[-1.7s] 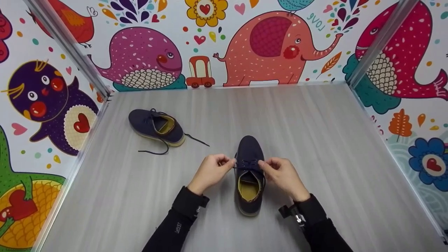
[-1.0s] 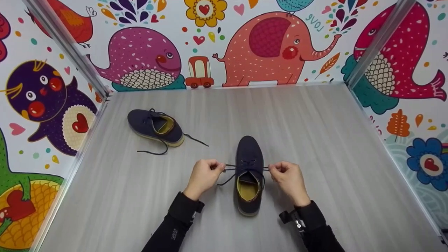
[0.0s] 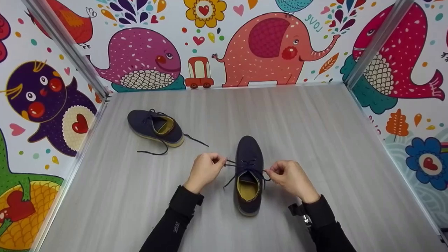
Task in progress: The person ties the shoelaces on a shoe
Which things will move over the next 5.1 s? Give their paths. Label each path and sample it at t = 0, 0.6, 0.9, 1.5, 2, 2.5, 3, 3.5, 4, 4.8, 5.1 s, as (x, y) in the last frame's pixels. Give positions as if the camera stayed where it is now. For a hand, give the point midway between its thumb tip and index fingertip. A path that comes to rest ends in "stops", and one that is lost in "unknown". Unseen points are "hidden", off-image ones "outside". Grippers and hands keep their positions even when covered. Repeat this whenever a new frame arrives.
left hand: (225, 165) (223, 166) (224, 167) (216, 170) (219, 168) (214, 171) (215, 172) (219, 177) (239, 189) (246, 190) (249, 187)
right hand: (269, 177) (269, 180) (271, 180) (277, 179) (279, 171) (278, 175) (278, 178) (275, 178) (265, 193) (257, 197) (259, 193)

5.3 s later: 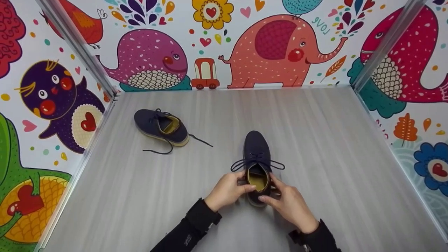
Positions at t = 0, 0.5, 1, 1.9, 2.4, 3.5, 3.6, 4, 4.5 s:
navy shoe with yellow lining: (257, 168) (263, 151) (270, 133) (274, 116) stops
navy shoe with yellow lining: (162, 127) (162, 127) (162, 127) (162, 127) (162, 127) (162, 126) (162, 126) (177, 129) (227, 132)
left hand: (255, 183) (263, 166) (270, 146) (275, 127) (270, 123) (152, 131) (151, 132) (162, 131) (211, 131)
right hand: (265, 188) (272, 167) (279, 146) (283, 128) (284, 127) (286, 161) (285, 162) (279, 161) (256, 144)

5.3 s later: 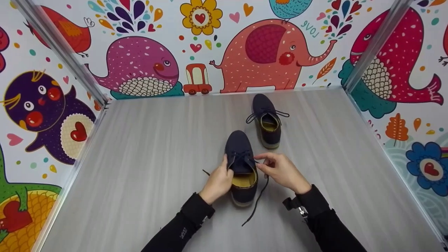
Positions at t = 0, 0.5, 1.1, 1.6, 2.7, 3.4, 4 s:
left hand: (228, 164) (226, 174) (191, 171) (179, 170) (228, 123) (268, 145) (221, 159)
right hand: (255, 165) (266, 169) (282, 167) (288, 169) (291, 169) (300, 176) (283, 156)

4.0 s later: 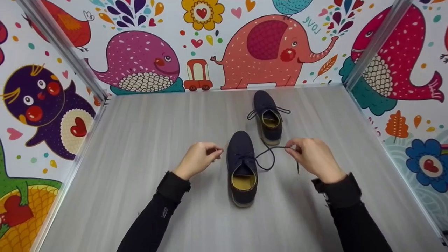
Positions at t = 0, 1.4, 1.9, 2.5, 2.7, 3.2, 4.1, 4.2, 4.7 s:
left hand: (223, 155) (235, 158) (235, 157) (214, 166) (214, 166) (236, 157) stops
right hand: (284, 152) (271, 170) (303, 160) (298, 167) (285, 170) (256, 167) (245, 158) (244, 157) (249, 162)

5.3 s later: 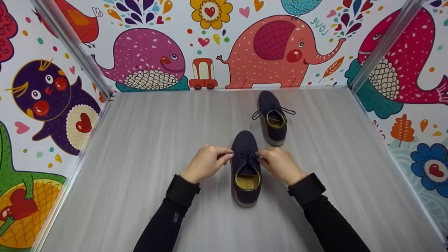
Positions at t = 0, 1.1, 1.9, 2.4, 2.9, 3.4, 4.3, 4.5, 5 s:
left hand: (234, 158) (235, 163) (233, 162) (226, 165) (222, 166) (226, 154) (241, 145) (236, 143) (233, 151)
right hand: (257, 162) (270, 166) (275, 161) (275, 167) (282, 168) (281, 168) (280, 169) (282, 168) (288, 159)

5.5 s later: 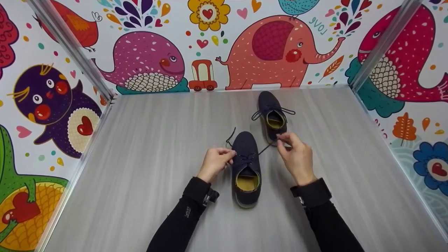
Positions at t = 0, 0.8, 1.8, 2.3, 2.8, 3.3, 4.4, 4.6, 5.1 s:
left hand: (235, 156) (236, 158) (228, 156) (231, 155) (230, 154) (210, 182) (231, 167) (244, 171) (231, 163)
right hand: (279, 142) (234, 144) (238, 160) (241, 156) (242, 155) (246, 153) stops

